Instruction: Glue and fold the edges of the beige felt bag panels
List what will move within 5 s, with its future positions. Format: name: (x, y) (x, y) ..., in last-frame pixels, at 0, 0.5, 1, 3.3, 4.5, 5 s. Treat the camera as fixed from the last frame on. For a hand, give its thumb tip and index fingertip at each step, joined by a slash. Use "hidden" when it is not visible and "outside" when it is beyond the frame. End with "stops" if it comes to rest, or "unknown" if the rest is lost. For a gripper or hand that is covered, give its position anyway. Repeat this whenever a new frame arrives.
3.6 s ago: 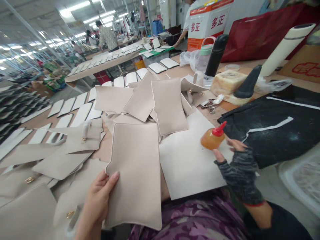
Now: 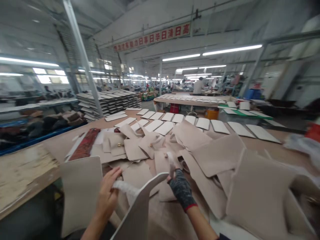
beige bag panel with handle: (167, 175) (191, 146) (204, 138) stops
beige bag panel with handle: (138, 210) (123, 205) (122, 200) (187, 184) hidden hidden
left hand: (122, 182)/(124, 174) (110, 193)/(111, 185) (110, 197)/(113, 189) (192, 204)/(191, 194) unknown
right hand: (170, 176)/(173, 170) (174, 148)/(178, 150) (135, 149)/(136, 142) unknown

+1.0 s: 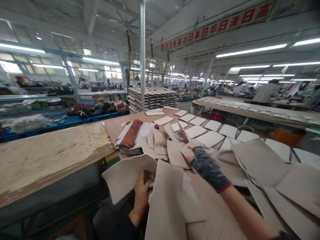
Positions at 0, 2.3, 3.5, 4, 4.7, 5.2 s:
beige bag panel with handle: (166, 203) (234, 219) hidden hidden outside outside
left hand: (151, 189)/(154, 182) outside unknown

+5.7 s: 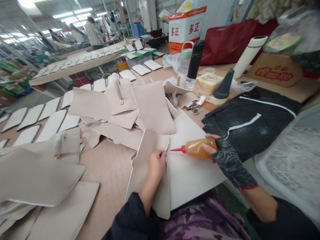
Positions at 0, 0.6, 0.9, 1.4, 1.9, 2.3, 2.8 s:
glue bottle with red nozzle: (202, 148) (197, 144) (197, 144) (199, 158) (201, 176) (203, 189) (217, 158)
left hand: (164, 153)/(167, 154) (165, 153)/(167, 154) (166, 153)/(167, 154) (166, 153)/(168, 154) (166, 153)/(168, 154) (166, 153)/(168, 154) (167, 160)/(171, 158)

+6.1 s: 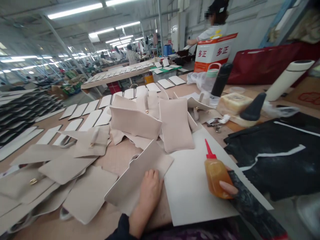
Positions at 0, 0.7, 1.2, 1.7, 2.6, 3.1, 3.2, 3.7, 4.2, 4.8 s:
glue bottle with red nozzle: hidden (233, 175) (216, 180) (212, 172) (211, 173) (211, 193) (212, 199) (213, 225) (232, 174) (215, 167)
beige bag panel with handle: (139, 179) (157, 183) (157, 181) (156, 178) (156, 178) (156, 177) (156, 178) (157, 178) (158, 177) (156, 183)
left hand: (160, 178)/(159, 175) (169, 173)/(172, 176) (173, 171)/(177, 170) (174, 171)/(177, 169) (174, 170)/(177, 169) (174, 171)/(177, 169) (174, 171)/(177, 169) (174, 171)/(177, 169) (177, 180)/(183, 181) (147, 178)/(148, 165)

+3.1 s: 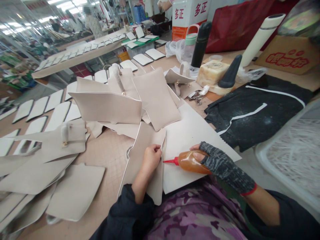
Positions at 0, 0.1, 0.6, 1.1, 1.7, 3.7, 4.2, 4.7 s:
glue bottle with red nozzle: (193, 162) (194, 167) (195, 187) (209, 141) (195, 138) (197, 139) (194, 139) (190, 147)
beige bag panel with handle: (143, 161) (143, 162) (144, 162) (145, 161) (143, 167) (118, 73) stops
beige bag panel with handle: (63, 139) (63, 139) (63, 139) (63, 139) (63, 139) hidden (133, 158) (134, 160)
left hand: (160, 151)/(162, 148) (159, 151)/(162, 149) (159, 151)/(163, 149) (163, 158)/(169, 158) (133, 166)/(131, 152) unknown
right hand: (197, 154)/(193, 150) (197, 158)/(193, 154) (196, 176)/(192, 170) (213, 140)/(203, 136) (200, 137)/(191, 138) (200, 137)/(192, 139) (201, 137)/(193, 138) (197, 141)/(191, 138)

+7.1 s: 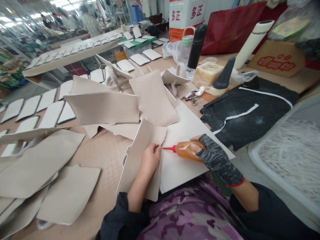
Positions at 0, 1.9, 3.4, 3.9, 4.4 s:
glue bottle with red nozzle: (190, 151) (198, 140) hidden (195, 142) (196, 143)
beige bag panel with handle: (142, 159) (142, 160) (141, 67) stops
beige bag panel with handle: (39, 162) (39, 162) (30, 169) (82, 161) (141, 167)
left hand: (159, 148)/(160, 148) (153, 162)/(158, 153) (43, 178)/(52, 173) (73, 187)/(84, 173) (163, 156)/(160, 155)
right hand: (193, 144)/(193, 140) (202, 138)/(195, 135) unknown

